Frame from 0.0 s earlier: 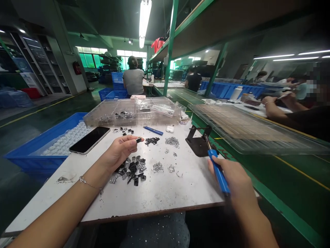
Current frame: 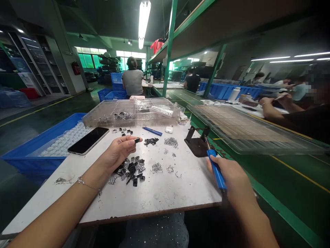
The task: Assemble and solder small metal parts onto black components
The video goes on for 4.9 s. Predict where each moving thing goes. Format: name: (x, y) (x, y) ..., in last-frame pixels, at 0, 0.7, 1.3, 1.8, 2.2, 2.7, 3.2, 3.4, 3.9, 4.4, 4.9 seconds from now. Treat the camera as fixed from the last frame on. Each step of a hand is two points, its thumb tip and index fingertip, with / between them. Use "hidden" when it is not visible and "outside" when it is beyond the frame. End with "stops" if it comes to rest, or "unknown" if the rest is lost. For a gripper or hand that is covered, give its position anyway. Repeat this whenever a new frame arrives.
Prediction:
small black component with metal plate: (137, 141) (147, 153) (158, 161) (165, 155) (163, 159) (158, 159) (156, 163) (157, 163) (157, 164) (161, 161) (161, 161)
left hand: (136, 140)/(138, 140) (145, 153)/(145, 151) (147, 152)/(147, 148) (146, 147)/(147, 150) (151, 146)/(150, 147) (156, 156)/(158, 155) (157, 161)/(159, 161) (157, 160)/(159, 161) (159, 159)/(158, 161) (160, 164)/(167, 161) (160, 164)/(165, 161)
right hand: (211, 165)/(208, 159) (188, 162)/(185, 147) (159, 164)/(157, 157) (164, 159)/(162, 153) (162, 160)/(160, 159) (160, 163)/(157, 159) (157, 166)/(153, 162) (158, 166)/(153, 162) (160, 165)/(154, 162) (164, 161)/(160, 161) (163, 160)/(161, 162)

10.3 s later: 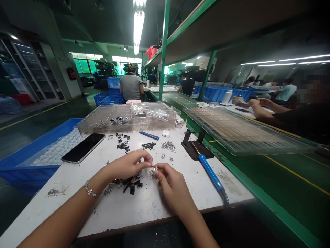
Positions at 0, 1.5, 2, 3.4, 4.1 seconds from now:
small black component with metal plate: (154, 169) (160, 166) (162, 167) (162, 169) (165, 169)
left hand: (151, 161)/(150, 165) (162, 162)/(160, 165) (165, 163)/(162, 163) (158, 166)/(163, 167) (161, 171)/(168, 167)
right hand: (158, 170)/(154, 169) (162, 168)/(159, 164) (164, 169)/(159, 166) (165, 171)/(161, 169) (168, 167)/(165, 167)

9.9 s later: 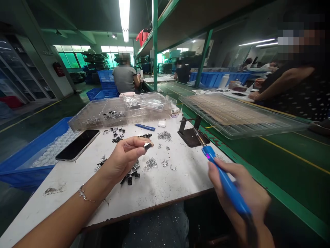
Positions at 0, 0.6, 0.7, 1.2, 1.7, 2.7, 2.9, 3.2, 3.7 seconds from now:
blue soldering iron: (216, 165) (203, 151) (205, 154) stops
small black component with metal plate: (147, 146) (157, 157) (157, 159) (160, 165) (183, 153) (185, 152) (184, 151) (182, 152) (175, 154)
left hand: (146, 149)/(146, 145) (157, 160)/(159, 156) (157, 162)/(162, 153) (159, 166)/(167, 147) (157, 160)/(162, 156) (159, 155)/(162, 153) (161, 156)/(162, 158) (161, 155)/(159, 159) (159, 152)/(157, 156)
right hand: (208, 165)/(210, 158) (217, 158)/(199, 145) (219, 155)/(206, 140) (163, 163)/(159, 160) (187, 153)/(186, 151) (190, 152)/(189, 151) (189, 152)/(188, 151) (187, 152)/(186, 152) (180, 154)/(178, 153)

